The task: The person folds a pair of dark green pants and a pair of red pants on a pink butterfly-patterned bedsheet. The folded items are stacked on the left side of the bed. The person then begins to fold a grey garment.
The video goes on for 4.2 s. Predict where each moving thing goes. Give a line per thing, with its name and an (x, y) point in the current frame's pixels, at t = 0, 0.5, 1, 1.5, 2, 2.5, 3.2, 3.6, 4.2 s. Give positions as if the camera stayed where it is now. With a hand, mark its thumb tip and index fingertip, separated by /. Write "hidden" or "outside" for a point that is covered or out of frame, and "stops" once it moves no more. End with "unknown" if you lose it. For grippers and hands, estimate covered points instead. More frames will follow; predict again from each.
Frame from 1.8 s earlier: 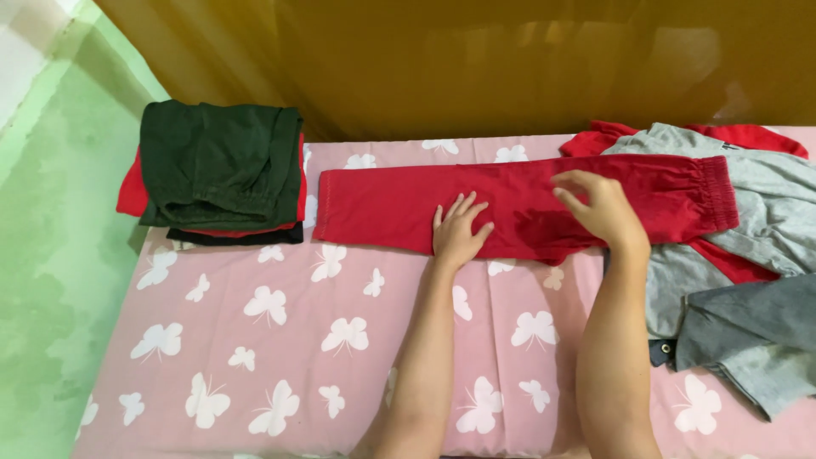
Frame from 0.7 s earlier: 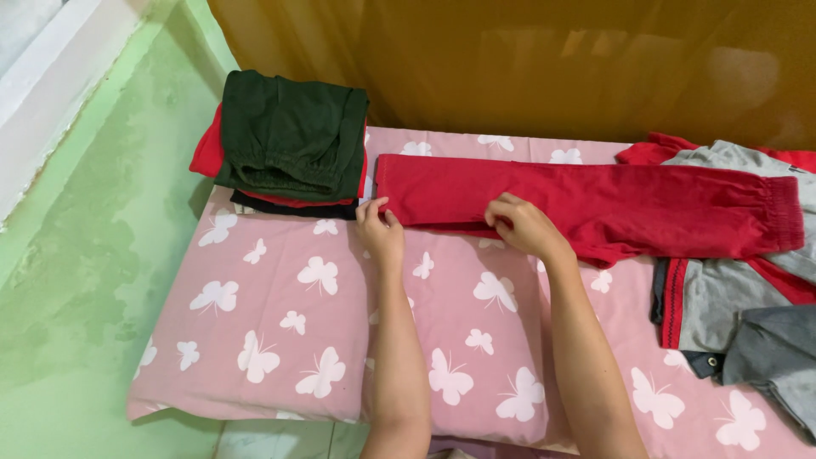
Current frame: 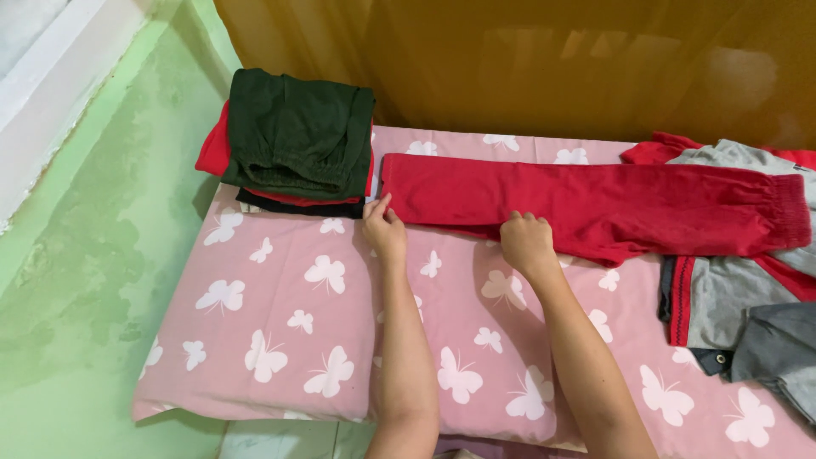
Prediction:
red pants: (592, 209) (589, 210) (588, 208) (600, 208) (608, 208) (626, 213) (640, 218) (631, 219) (640, 216)
left hand: (390, 209)/(390, 194) (396, 206)/(384, 187) (399, 198)/(380, 161) (473, 195)/(455, 156) (437, 193)/(438, 182) (492, 208)/(490, 195) (571, 243)/(576, 230) (528, 221)/(526, 208) (528, 225)/(530, 196)
right hand: (511, 241)/(512, 236) (479, 250)/(484, 232) (459, 243)/(461, 211) (456, 229)/(499, 166) (485, 214)/(481, 167) (560, 223)/(563, 170) (638, 232)/(643, 184) (639, 201)/(643, 175) (555, 208)/(554, 188)

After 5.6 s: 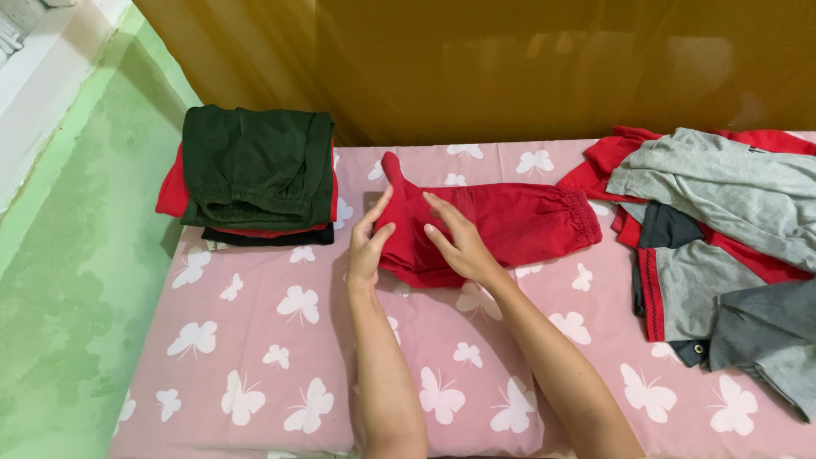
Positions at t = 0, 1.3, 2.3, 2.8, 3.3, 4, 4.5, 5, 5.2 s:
red pants: (485, 227) (543, 206) (564, 214) (561, 218) (561, 218) (561, 218) (556, 219) (544, 216) (525, 215)
left hand: (398, 227)/(392, 189) (500, 223)/(495, 198) (558, 262)/(532, 221) (555, 261)/(531, 219) (556, 262)/(534, 220) (554, 262)/(530, 218) (516, 234)/(491, 210) (500, 231)/(502, 197) (471, 222)/(469, 191)
right hand: (427, 227)/(423, 194) (594, 201)/(583, 165) (623, 193)/(629, 177) (549, 199)/(562, 176) (554, 197)/(565, 178) (569, 196)/(573, 178) (610, 202)/(631, 190) (591, 201)/(615, 183) (562, 206)/(589, 178)

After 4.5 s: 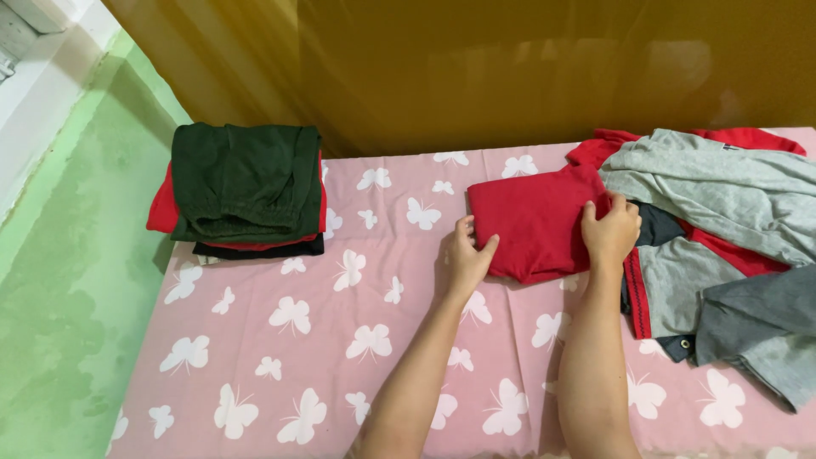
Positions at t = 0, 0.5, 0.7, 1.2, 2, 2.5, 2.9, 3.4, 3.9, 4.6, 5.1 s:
red pants: (535, 223) (524, 221) (504, 220) (449, 219) (429, 215) (407, 183) (273, 161) (222, 172) (242, 169) (248, 174) (248, 174)
left hand: (497, 239)/(472, 216) (480, 237)/(481, 203) (451, 229)/(448, 199) (395, 215)/(378, 198) (386, 220)/(352, 202) (350, 206)/(326, 166) (203, 196)/(153, 156) (155, 200)/(125, 181) (173, 192)/(156, 177) (221, 178)/(212, 166) (226, 178)/(215, 164)
right hand: (589, 205)/(608, 193) (570, 205)/(592, 187) (542, 211)/(566, 182) (485, 221)/(504, 179) (458, 230)/(460, 181) (440, 204)/(450, 153) (320, 180)/(326, 123) (255, 168)/(254, 126) (272, 173)/(280, 141) (233, 193)/(238, 164) (230, 189)/(238, 161)

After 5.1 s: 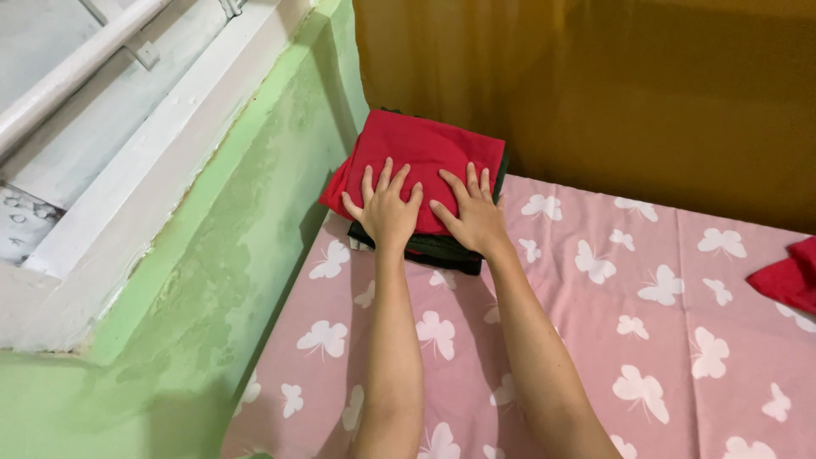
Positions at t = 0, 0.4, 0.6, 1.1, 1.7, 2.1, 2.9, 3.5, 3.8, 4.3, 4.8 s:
left hand: (417, 185)/(407, 166) (426, 214)/(424, 200) (472, 237)/(473, 223) (646, 307)/(650, 289) outside outside outside outside outside outside outside
right hand: (430, 202)/(439, 172) (468, 212)/(467, 188) (523, 234)/(521, 213) (682, 288)/(675, 279) outside outside outside outside outside outside outside

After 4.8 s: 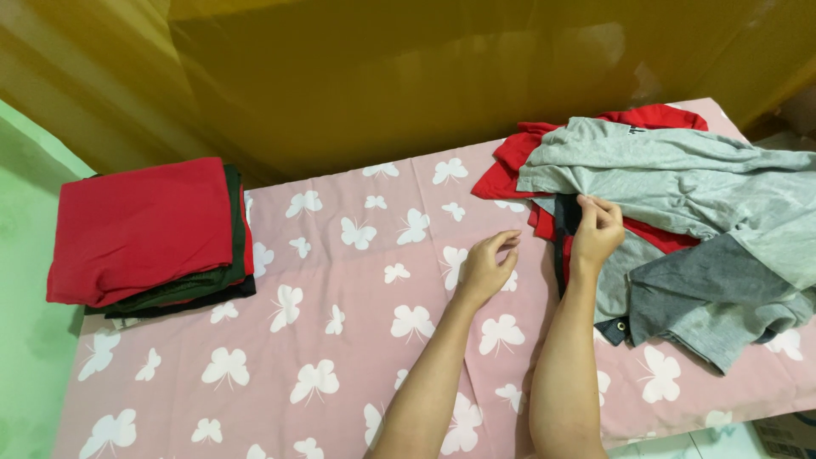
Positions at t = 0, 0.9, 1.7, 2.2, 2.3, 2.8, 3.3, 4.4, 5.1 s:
light grey shirt with dark grey sleeves: (709, 194) (702, 204) (682, 208) (669, 209) (665, 209) (630, 209) (597, 213) (466, 249) (437, 263)
left hand: (516, 250)/(522, 233) (516, 248)/(508, 208) (505, 246)/(504, 206) (497, 251)/(506, 208) (491, 244)/(498, 202) (438, 213)/(439, 194) (397, 223)/(393, 200) (268, 279)/(280, 267) (219, 313)/(228, 293)
right hand: (584, 197)/(584, 195) (560, 214)/(545, 214) (548, 220)/(531, 230) (545, 232)/(530, 252) (543, 234)/(527, 252) (505, 241)/(486, 246) (474, 239)/(452, 236) (349, 302)/(331, 311) (329, 327)/(301, 327)

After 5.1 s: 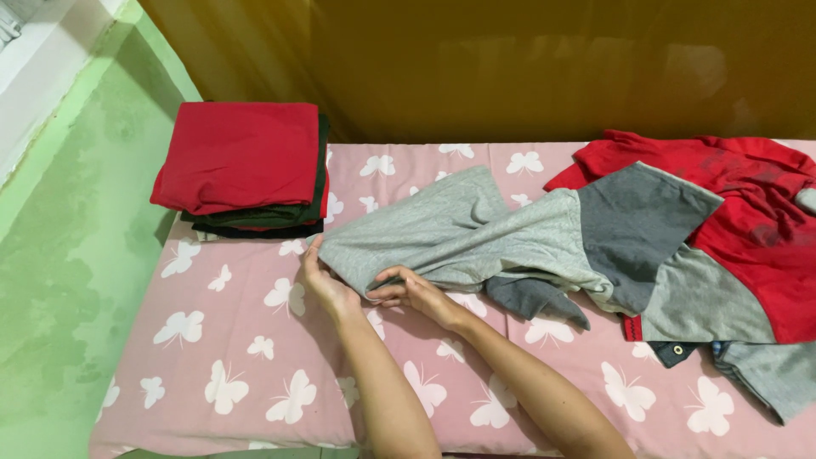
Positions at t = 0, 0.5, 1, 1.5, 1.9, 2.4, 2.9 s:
left hand: (312, 244)/(320, 229) (302, 252)/(298, 241) (379, 211)/(382, 199) (449, 185)/(450, 181) (469, 192)/(469, 183) (475, 192)/(478, 187) (438, 174)/(438, 170)
right hand: (408, 279)/(377, 276) (403, 282)/(366, 280) (422, 241)/(406, 232) (502, 190)/(504, 181) (487, 202)/(492, 197) (483, 194)/(482, 186) (487, 200)/(491, 193)

